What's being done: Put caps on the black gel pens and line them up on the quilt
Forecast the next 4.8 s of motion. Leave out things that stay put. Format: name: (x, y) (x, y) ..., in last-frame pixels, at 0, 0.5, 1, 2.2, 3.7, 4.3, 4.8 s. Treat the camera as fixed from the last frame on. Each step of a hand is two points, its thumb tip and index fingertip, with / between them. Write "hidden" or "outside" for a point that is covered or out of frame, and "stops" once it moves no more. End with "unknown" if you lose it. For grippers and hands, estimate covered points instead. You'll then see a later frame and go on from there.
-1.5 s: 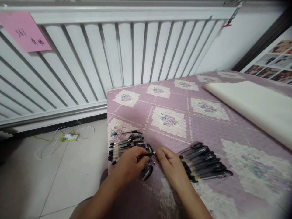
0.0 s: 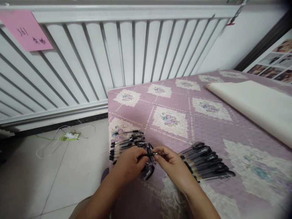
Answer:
black gel pen: hidden hidden hidden hidden (157, 138) (147, 157) (142, 156)
left hand: (147, 156)/(148, 159) (146, 157)/(148, 159) (148, 157)/(151, 155) (145, 162)/(147, 164) (146, 148)/(147, 142) (152, 154)/(153, 158) (150, 156)/(152, 158)
right hand: (153, 154)/(151, 150) (155, 153)/(153, 151) (151, 156)/(147, 152) (155, 155)/(151, 154) (160, 149)/(159, 141) (156, 144)/(156, 141) (165, 143)/(166, 139)

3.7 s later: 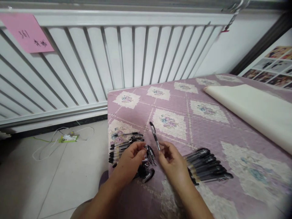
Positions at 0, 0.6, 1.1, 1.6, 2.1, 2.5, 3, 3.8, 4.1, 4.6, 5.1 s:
black gel pen: (156, 140) (147, 160) (142, 158) (144, 158) (143, 158) (142, 159) (141, 159) (139, 160) (138, 161) hidden hidden
left hand: (145, 150)/(146, 144) (151, 157)/(152, 160) (149, 158)/(152, 160) (148, 158)/(151, 160) (147, 158)/(150, 160) (148, 159)/(151, 162) (148, 159)/(156, 156) (140, 160)/(147, 155) (139, 161)/(146, 159) (140, 170)/(146, 167) (138, 169)/(143, 162)
right hand: (160, 151)/(158, 143) (156, 147)/(155, 143) (164, 145)/(165, 141) (153, 153)/(152, 152) (153, 153)/(151, 151) (152, 154)/(151, 153) (155, 152)/(153, 151) (149, 165)/(147, 164) (146, 170)/(143, 170) (146, 179)/(144, 177) (149, 166)/(142, 160)

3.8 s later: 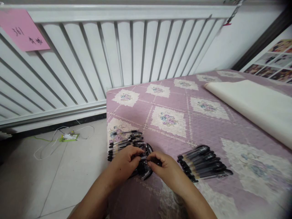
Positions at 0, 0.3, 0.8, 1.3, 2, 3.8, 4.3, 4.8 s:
left hand: (138, 158)/(146, 153) (138, 159)/(145, 157) (139, 167)/(145, 164) (137, 167)/(142, 160) (135, 154)/(137, 151) unknown
right hand: (148, 162)/(145, 162) (145, 168)/(142, 167) (145, 176)/(143, 175) (148, 164)/(141, 158) (147, 166)/(141, 162) (155, 178)/(150, 158) (157, 169)/(155, 157) (168, 165)/(163, 162)

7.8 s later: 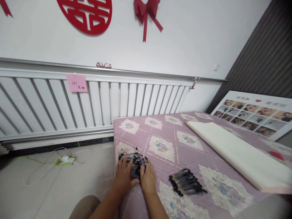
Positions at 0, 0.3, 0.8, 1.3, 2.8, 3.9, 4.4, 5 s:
black gel pen: (141, 159) (141, 153) (150, 151) (158, 163) (146, 188) (140, 179) (145, 186) (145, 186)
left hand: (134, 180)/(132, 160) (137, 171)/(135, 155) (137, 165)/(135, 155) (136, 176)/(137, 176) (142, 189)/(144, 189) (138, 181)/(142, 175) (143, 189)/(147, 184) (142, 187)/(145, 184)
right hand: (142, 166)/(142, 164) (142, 159)/(141, 158) (150, 158)/(149, 156) (157, 171)/(156, 170) (153, 185)/(152, 183) (153, 182)/(151, 175) (153, 181)/(152, 187) (152, 184)/(150, 185)

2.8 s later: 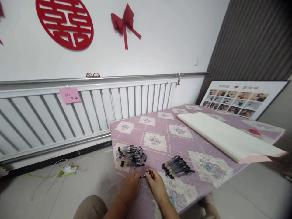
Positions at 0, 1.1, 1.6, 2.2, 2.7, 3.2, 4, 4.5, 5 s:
black gel pen: (142, 176) (136, 170) (140, 175) stops
left hand: (139, 179)/(141, 178) (135, 172)/(137, 167) (139, 178)/(143, 173) (138, 177)/(141, 174) (138, 177)/(142, 174) (138, 177)/(141, 174) (138, 176)/(141, 172) (138, 177)/(141, 174) (137, 176)/(140, 171)
right hand: (146, 172)/(146, 171) (146, 170)/(145, 165) (146, 169)/(146, 174) (145, 171)/(145, 173) (145, 170)/(146, 176) (144, 169)/(146, 174) (144, 169)/(147, 176) (143, 169)/(147, 175) (149, 167)/(149, 169)

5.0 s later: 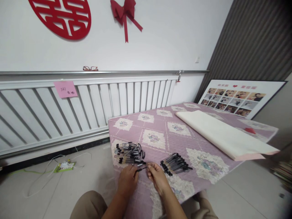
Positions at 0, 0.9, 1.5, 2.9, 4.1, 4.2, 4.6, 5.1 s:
black gel pen: (137, 171) (127, 176) (130, 170) hidden hidden hidden hidden hidden
black gel pen: hidden hidden hidden hidden (145, 170) (142, 170) (137, 178) (143, 174)
left hand: (136, 172)/(138, 168) (137, 173)/(138, 175) (138, 171)/(138, 172) (138, 170)/(140, 171) (139, 171)/(141, 173) (139, 171)/(142, 172) (135, 168)/(137, 171) (142, 177)/(143, 176)
right hand: (148, 164)/(148, 166) (144, 166)/(144, 167) (146, 165)/(145, 166) (173, 175)/(174, 171) (147, 175)/(145, 170) (143, 175)/(143, 172) (144, 173)/(143, 174) (144, 170)/(144, 172)

